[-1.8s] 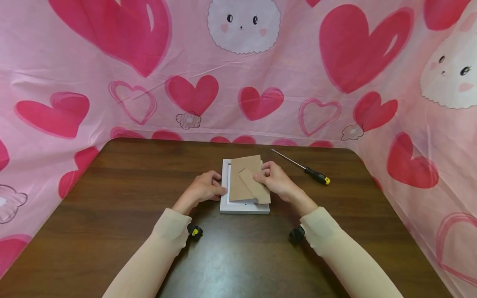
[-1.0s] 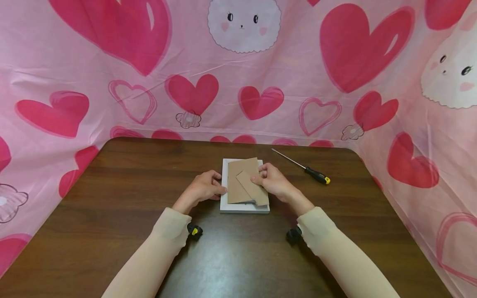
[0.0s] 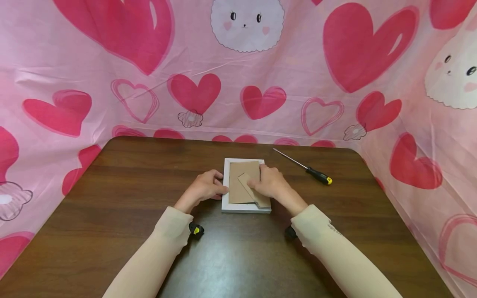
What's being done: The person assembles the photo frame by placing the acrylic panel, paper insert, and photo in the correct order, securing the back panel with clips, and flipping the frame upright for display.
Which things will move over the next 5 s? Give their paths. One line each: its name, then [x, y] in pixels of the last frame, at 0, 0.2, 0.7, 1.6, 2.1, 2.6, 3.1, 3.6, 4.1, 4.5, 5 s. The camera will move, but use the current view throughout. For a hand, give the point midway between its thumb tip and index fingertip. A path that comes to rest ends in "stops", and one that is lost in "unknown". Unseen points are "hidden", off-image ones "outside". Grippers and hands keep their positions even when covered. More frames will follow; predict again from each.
right hand: [254, 175] [254, 178] [253, 181] [252, 178] [252, 182] [253, 178] [302, 152] [311, 164] [310, 172] [311, 169] [298, 163]

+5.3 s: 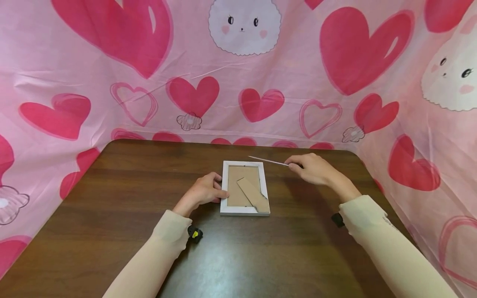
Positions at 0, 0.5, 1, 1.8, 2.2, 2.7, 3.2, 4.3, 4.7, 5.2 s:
screwdriver with black and yellow handle: [287, 165] [283, 169] [282, 168] [277, 163] [274, 164] [274, 162] [274, 163] [268, 177] [268, 181] [267, 183]
right hand: [288, 165] [284, 169] [283, 168] [279, 164] [276, 165] [277, 162] [275, 166] [271, 182] [270, 186] [269, 189]

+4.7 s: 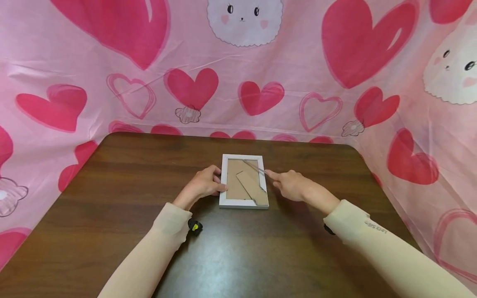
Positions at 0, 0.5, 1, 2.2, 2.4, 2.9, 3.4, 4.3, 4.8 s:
screwdriver with black and yellow handle: [267, 173] [266, 175] [266, 176] [265, 173] [265, 171] [259, 172] [257, 173] [251, 170] [246, 170]
right hand: [270, 178] [268, 182] [269, 183] [269, 179] [269, 176] [263, 176] [261, 177] [258, 172] [256, 171]

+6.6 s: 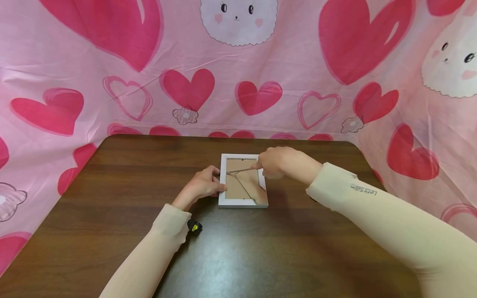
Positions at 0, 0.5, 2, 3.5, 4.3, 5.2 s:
screwdriver with black and yellow handle: [254, 168] [258, 174] [260, 180] [289, 187] [287, 191] [286, 191]
right hand: [258, 171] [262, 179] [263, 185] [293, 191] [292, 194] [291, 195]

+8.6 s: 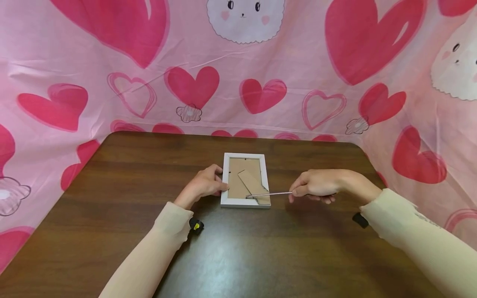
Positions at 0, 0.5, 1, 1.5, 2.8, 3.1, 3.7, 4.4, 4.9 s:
screwdriver with black and yellow handle: [290, 193] [303, 179] [298, 182] [296, 182] [294, 184] [294, 185] [292, 181] [288, 179] [284, 178]
right hand: [295, 199] [306, 186] [304, 190] [301, 190] [297, 191] stops

